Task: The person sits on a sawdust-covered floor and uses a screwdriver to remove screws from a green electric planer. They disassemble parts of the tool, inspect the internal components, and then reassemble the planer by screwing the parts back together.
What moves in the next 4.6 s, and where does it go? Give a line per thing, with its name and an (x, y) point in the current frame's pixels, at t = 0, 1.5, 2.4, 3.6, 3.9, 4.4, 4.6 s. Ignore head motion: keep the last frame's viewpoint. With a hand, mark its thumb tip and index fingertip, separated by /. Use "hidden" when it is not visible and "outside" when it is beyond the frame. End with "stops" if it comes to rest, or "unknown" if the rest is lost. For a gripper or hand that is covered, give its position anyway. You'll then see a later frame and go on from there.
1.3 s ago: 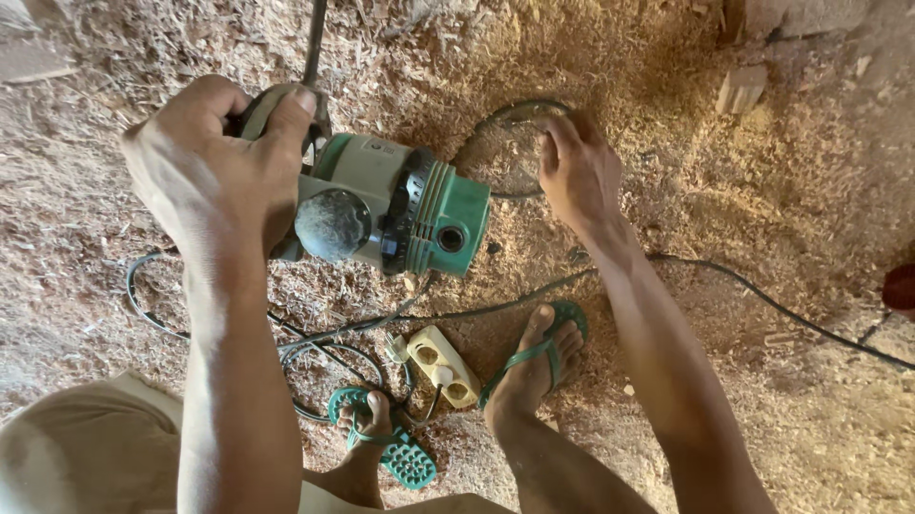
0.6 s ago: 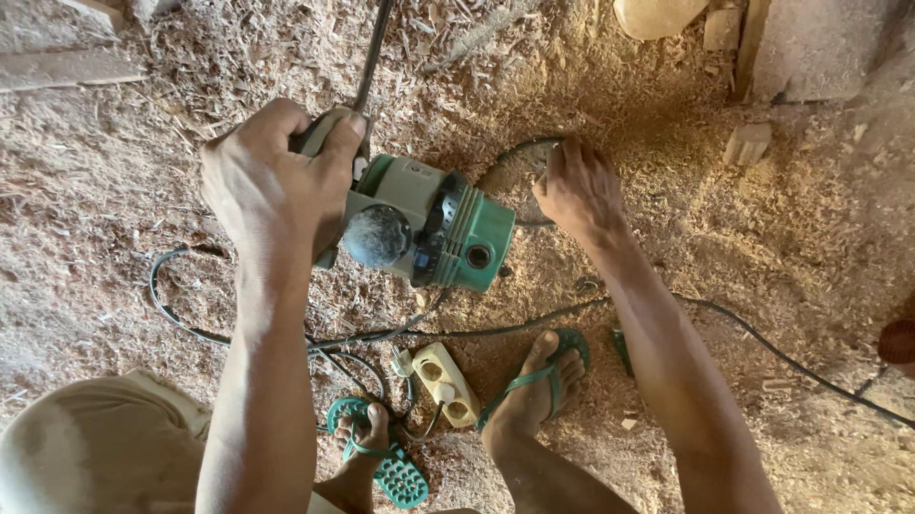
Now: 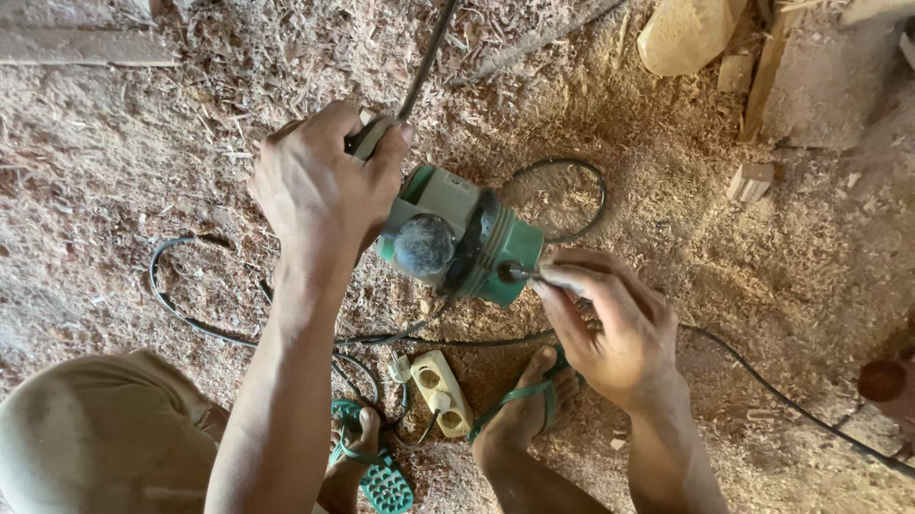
green electric planer/router: (448, 233) (454, 225) (455, 215) (462, 224) (458, 222) (451, 220) (451, 220)
carbon brush with brass end: (523, 273) (517, 258) (513, 252) (524, 253) (521, 253) hidden hidden
small black brush cap: hidden hidden hidden (549, 279) (523, 268) (482, 263) (490, 260)
left hand: (395, 121)/(357, 147) (392, 116)/(361, 137) (404, 114)/(366, 137) (395, 112)/(367, 128) (386, 115)/(369, 135) stops
right hand: (537, 287)/(551, 269) (534, 287)/(534, 259) (521, 291)/(528, 282) (549, 291)/(557, 275) (529, 282)/(532, 272) (483, 275)/(491, 255) (490, 270)/(498, 256)

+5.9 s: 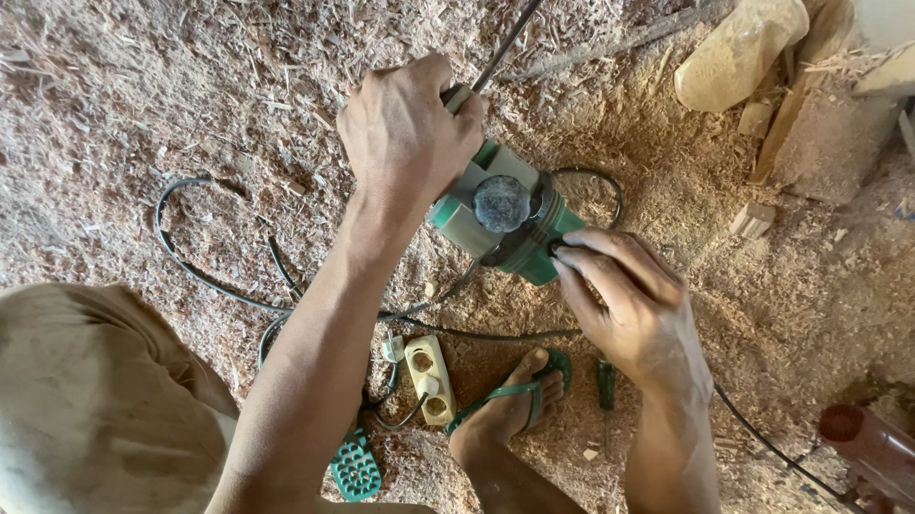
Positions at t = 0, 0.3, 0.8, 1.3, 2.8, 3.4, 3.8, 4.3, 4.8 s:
green electric planer/router: (499, 213) (498, 212) (500, 208) (501, 207) (498, 201) (501, 197) (504, 193) (509, 194) (514, 210)
small black brush cap: (556, 248) (555, 250) (557, 242) (559, 243) hidden (556, 238) (557, 233) (559, 229) (557, 251)
left hand: (458, 92)/(439, 111) (458, 93)/(439, 112) (449, 95)/(441, 108) (449, 98)/(445, 104) (463, 84)/(445, 99) (462, 86)/(445, 101) (464, 86)/(448, 102) (470, 80)/(453, 100) (489, 105)/(469, 115)
right hand: (565, 269)/(567, 256) (566, 269)/(561, 260) (576, 260)/(561, 256) (571, 264)/(566, 251) (552, 254)/(562, 258) (557, 256)/(562, 249) (556, 239)/(573, 241) (568, 249)/(554, 250) (599, 414)/(622, 400)

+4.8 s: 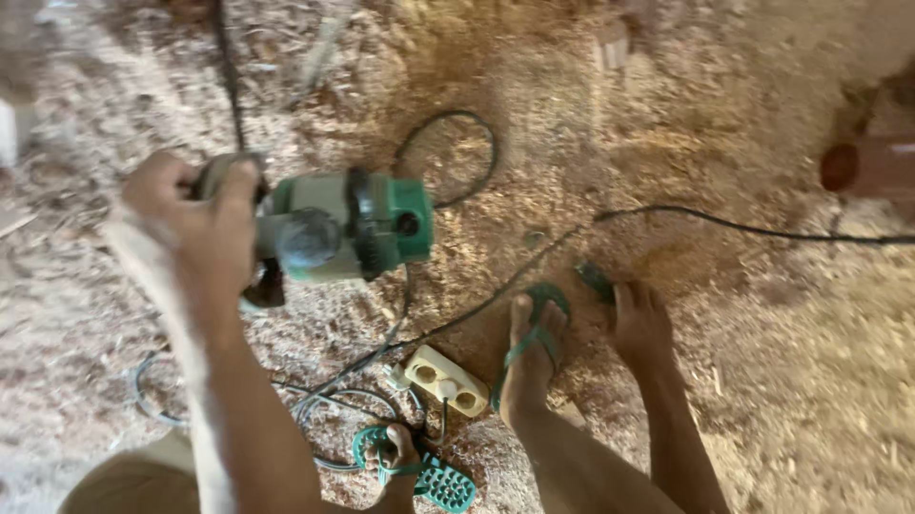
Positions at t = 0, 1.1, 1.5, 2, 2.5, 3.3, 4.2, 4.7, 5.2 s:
green electric planer/router: (337, 226) (334, 216) (332, 216) (331, 216) (326, 208) (323, 210) stops
green and black screwdriver: (595, 280) (512, 169) (441, 190) (373, 208) (365, 218) (368, 242) (350, 307) (366, 282) (357, 237)
small black brush cap: (407, 224) (406, 205) (403, 203) (401, 204) (396, 197) (392, 199) (391, 201) (393, 201) (387, 192)
left hand: (227, 173)/(209, 200) (203, 159)/(204, 186) (197, 161)/(201, 187) (204, 158)/(200, 185) (202, 158)/(197, 174) (195, 150)/(190, 176) stops
right hand: (610, 302)/(620, 276) (493, 198)/(592, 133) (443, 210)/(545, 164) (447, 211)/(481, 152) (376, 221)/(397, 150) (389, 259)/(372, 149) (416, 326)/(347, 250) (413, 325)/(406, 304) (411, 255)/(403, 191)

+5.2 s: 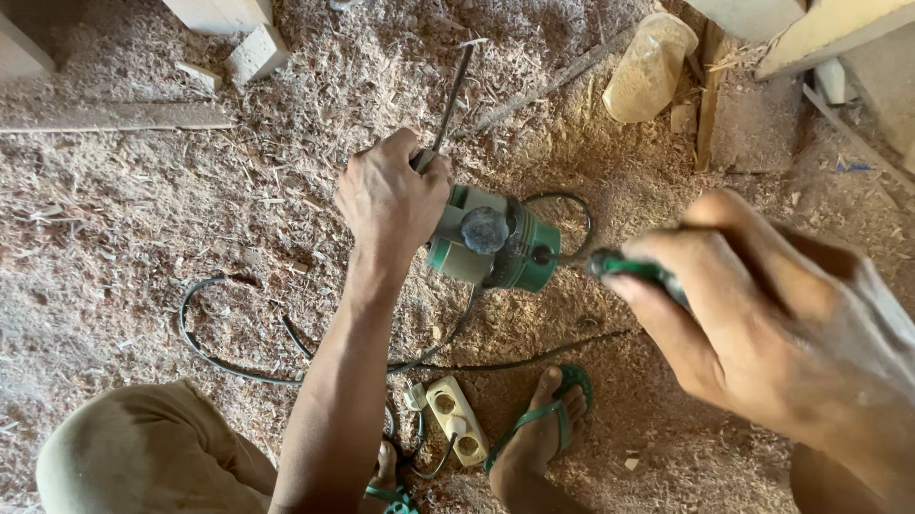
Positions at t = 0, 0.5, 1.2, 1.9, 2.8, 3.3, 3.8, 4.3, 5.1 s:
green and black screwdriver: (623, 267) (666, 245) (651, 245) (640, 263) (637, 248) (650, 210) (613, 255) (594, 259) (596, 274)
small black brush cap: (542, 254) (541, 256) (540, 256) (540, 257) (540, 256) (533, 263) (530, 263) (529, 259) (530, 276)
left hand: (428, 159)/(415, 173) (426, 157)/(415, 168) (421, 160)/(412, 175) (420, 158)/(411, 175) (411, 160)/(406, 177) (414, 157)/(402, 176) (410, 161)/(402, 176) (408, 165)/(399, 179) (416, 166)/(409, 180)
right hand: (634, 297)/(653, 255) (647, 248)/(684, 209) (643, 277)/(676, 217) (639, 297)/(650, 241) (666, 273)/(688, 258) (678, 208)/(702, 196) (650, 282)/(663, 284) (638, 282)/(637, 272) (633, 317)/(627, 310)

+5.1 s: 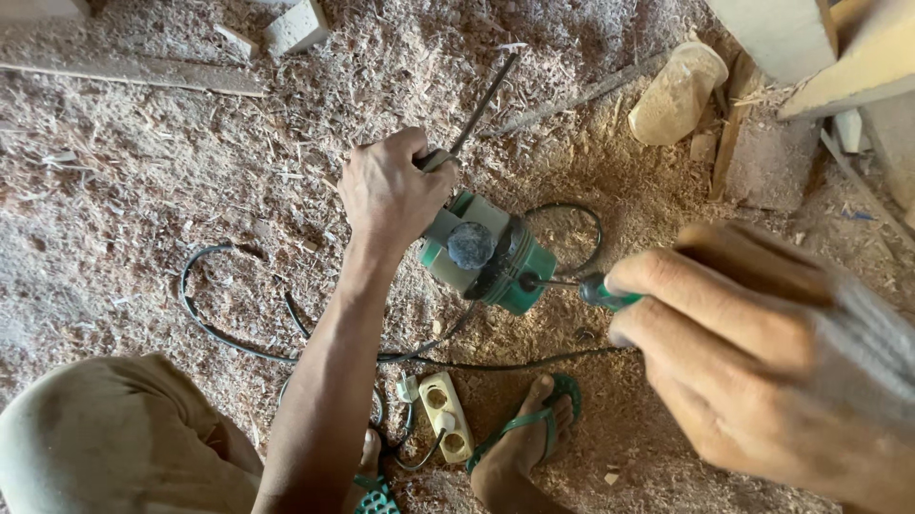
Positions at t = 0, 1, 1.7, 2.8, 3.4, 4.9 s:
green electric planer/router: (479, 251) (477, 249) (443, 314) (420, 363) (471, 278) (490, 282)
green and black screwdriver: (603, 291) (580, 300) (643, 364) (579, 369) (577, 395) (548, 318)
left hand: (432, 157)/(422, 169) (429, 155)/(420, 165) (405, 271)/(384, 283) (456, 295)/(423, 303) (457, 287)/(449, 275) (518, 270)/(494, 272)
right hand: (634, 338)/(630, 330) (619, 356)/(599, 321) (661, 384)/(650, 364) (573, 378)/(571, 382) (580, 406)/(576, 402) (561, 315)/(582, 329)

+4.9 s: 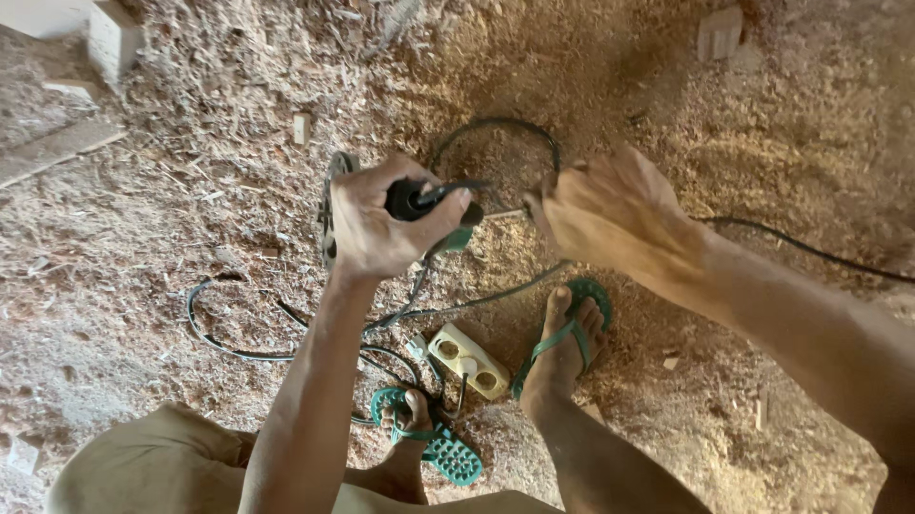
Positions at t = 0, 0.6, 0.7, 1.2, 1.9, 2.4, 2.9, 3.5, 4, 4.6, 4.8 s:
green electric planer/router: (423, 217) (404, 224) (400, 224) (418, 228) (427, 239) (414, 219) (411, 224) (401, 228) (403, 238) stops
green and black screwdriver: (530, 208) (510, 219) (520, 224) (530, 220) (526, 212) (535, 206) (552, 232) (530, 260) (539, 291) (542, 312) hidden
left hand: (447, 189)/(427, 199) (435, 191)/(409, 209) (429, 188)/(399, 206) (437, 195)/(409, 210) (429, 193)/(394, 207) (450, 194)/(408, 196) (434, 189)/(397, 190) (436, 183)/(389, 183) (426, 183)/(386, 183) stops
right hand: (542, 201)/(578, 200) (497, 219)/(538, 182) (523, 227)/(574, 234) (528, 219)/(586, 227) (538, 228)/(582, 205) (544, 223)/(585, 193) (544, 251)/(585, 232) (532, 281)/(528, 274) (508, 261)/(503, 287) (473, 235)/(468, 229) (476, 239)/(463, 211)

